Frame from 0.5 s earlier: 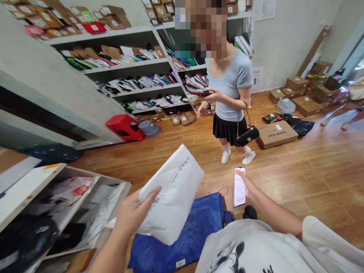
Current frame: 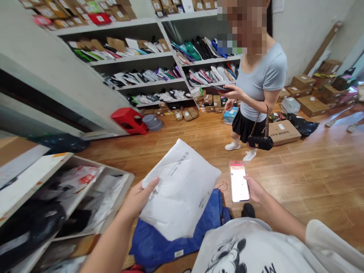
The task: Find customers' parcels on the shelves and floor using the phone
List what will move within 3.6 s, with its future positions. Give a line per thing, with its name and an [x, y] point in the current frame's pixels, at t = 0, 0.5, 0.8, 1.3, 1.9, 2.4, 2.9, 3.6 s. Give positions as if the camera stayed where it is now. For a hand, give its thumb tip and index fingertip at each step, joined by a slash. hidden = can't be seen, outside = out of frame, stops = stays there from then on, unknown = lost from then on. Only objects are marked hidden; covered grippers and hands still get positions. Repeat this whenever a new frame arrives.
white plastic mailer bag: [179, 190] [187, 184] [184, 183] [178, 182] [175, 181] [174, 182] [188, 183] [245, 231]
smartphone: [239, 181] [245, 182] [253, 182] [233, 226] [223, 244] [221, 227] [242, 269] outside
left hand: [166, 179]/[160, 181] [160, 161]/[159, 163] [146, 156]/[149, 154] [127, 150]/[135, 148] [124, 152]/[131, 149] [129, 152]/[136, 151] [183, 167]/[183, 169] [256, 220]/[249, 217]
right hand: [240, 178]/[234, 176] [245, 177]/[242, 174] [252, 175]/[247, 178] [232, 197]/[213, 198] [220, 213]/[200, 212] [213, 211]/[207, 208] unknown

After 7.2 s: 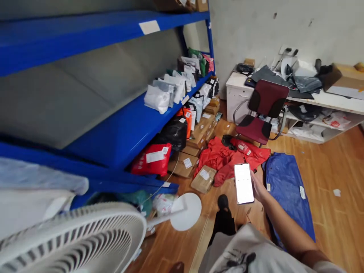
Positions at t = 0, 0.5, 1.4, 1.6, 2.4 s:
smartphone: [244, 184] [236, 151] [215, 137] [214, 135] [210, 122]
right hand: [248, 171]/[238, 170] [240, 140]/[235, 143] [216, 124]/[211, 131] [214, 122]/[210, 129] [214, 113]/[208, 121]

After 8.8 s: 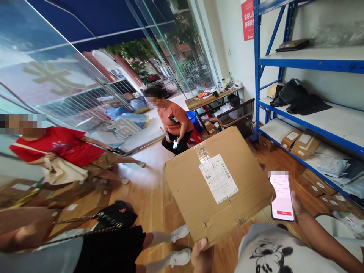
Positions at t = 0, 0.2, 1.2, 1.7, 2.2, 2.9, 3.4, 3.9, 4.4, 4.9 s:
smartphone: hidden [281, 193] [275, 186] [269, 186] [263, 186] [258, 167] [247, 163] [251, 165] [250, 164] [248, 177]
brown cardboard box with white shipping label: [219, 184] [217, 184] [204, 177] [199, 174] [209, 179] [216, 203] [224, 197] [230, 191] [234, 186] [234, 186]

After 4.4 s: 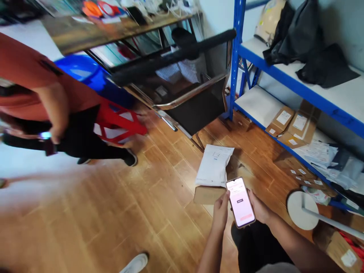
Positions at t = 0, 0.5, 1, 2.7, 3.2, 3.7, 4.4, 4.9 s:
smartphone: [241, 202] outside hidden hidden hidden hidden hidden hidden
left hand: [231, 191]/[235, 198] outside unknown
right hand: [250, 188]/[233, 193] outside unknown

